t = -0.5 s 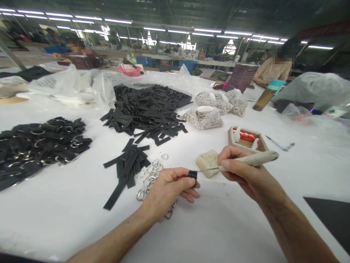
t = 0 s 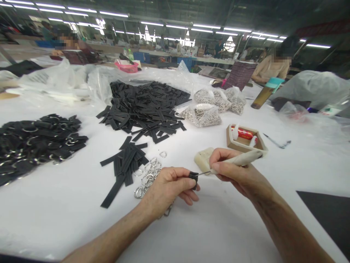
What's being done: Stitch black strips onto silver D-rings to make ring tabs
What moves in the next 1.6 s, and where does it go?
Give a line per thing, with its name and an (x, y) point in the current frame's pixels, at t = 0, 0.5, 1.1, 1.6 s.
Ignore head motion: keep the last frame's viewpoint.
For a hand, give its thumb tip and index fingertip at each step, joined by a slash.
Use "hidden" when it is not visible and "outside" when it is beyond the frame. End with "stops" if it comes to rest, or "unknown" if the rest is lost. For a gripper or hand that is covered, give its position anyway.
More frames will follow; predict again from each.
folded black strip tab: (193, 179) (193, 183) (186, 177) (178, 170)
awl with cream wrapped handle: (236, 161) (239, 160) (234, 171) (217, 174)
left hand: (198, 182)/(201, 187) (196, 183)/(198, 191) (189, 177)/(191, 184) (182, 170)/(183, 178)
right hand: (212, 165)/(216, 170) (217, 162)/(222, 169) (217, 156)/(215, 152) (213, 158)/(207, 154)

